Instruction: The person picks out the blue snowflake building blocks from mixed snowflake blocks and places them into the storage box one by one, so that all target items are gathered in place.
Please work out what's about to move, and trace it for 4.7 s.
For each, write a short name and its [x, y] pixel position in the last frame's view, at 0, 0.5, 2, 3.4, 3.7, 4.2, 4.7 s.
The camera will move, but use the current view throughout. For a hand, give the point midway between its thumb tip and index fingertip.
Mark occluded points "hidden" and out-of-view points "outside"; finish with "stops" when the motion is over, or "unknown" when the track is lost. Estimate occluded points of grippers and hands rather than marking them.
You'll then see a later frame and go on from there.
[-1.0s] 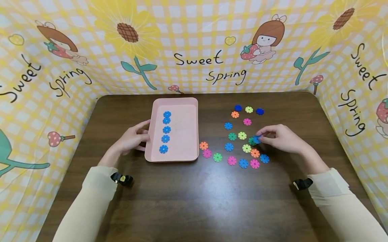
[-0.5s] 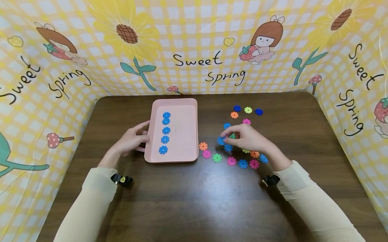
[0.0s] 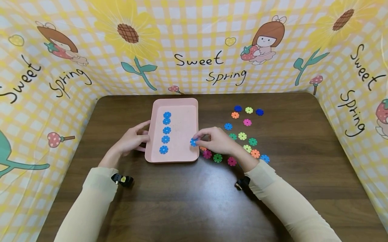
blue snowflake block: [194, 143] [185, 149] stops
blue snowflake block: [228, 126] [228, 126] [228, 127] [227, 126] [223, 126] [203, 130] [187, 137]
right hand: [188, 142] [178, 148] [219, 123] [221, 126] [217, 124] [196, 128] [180, 136]

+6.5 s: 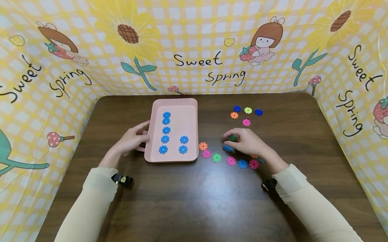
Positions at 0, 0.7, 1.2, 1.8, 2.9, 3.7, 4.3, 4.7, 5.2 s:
blue snowflake block: [228, 147] [228, 147] [228, 148] [225, 147] [190, 129] [184, 130] stops
right hand: [217, 140] [221, 147] [220, 149] [217, 145] [183, 128] [178, 126] [199, 130] [216, 141] [230, 158]

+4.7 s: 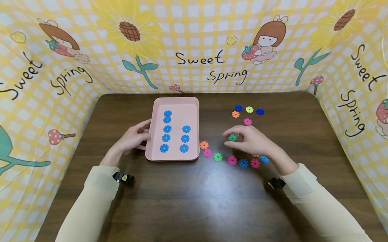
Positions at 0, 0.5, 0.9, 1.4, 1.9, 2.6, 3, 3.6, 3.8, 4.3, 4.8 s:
blue snowflake block: [244, 163] [244, 163] [244, 162] [244, 162] [243, 163] [234, 155] [218, 139] [198, 122] [192, 119] [186, 118] [186, 119]
right hand: [218, 141] [231, 157] [235, 163] [235, 164] [236, 164] [226, 153] [212, 139] [191, 121] [186, 118] [178, 117] [179, 118]

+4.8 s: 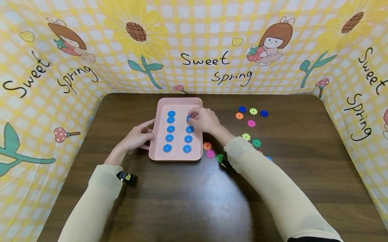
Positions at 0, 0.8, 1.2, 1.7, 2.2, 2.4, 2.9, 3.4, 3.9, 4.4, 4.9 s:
blue snowflake block: hidden hidden [269, 160] [269, 160] [269, 160] [269, 160] [270, 160] [270, 162] [259, 150] [232, 133] [206, 118]
right hand: [182, 118] [202, 114] [232, 123] [250, 139] [259, 155] [259, 159] [259, 161] [259, 159] [249, 148] [224, 133] [199, 117]

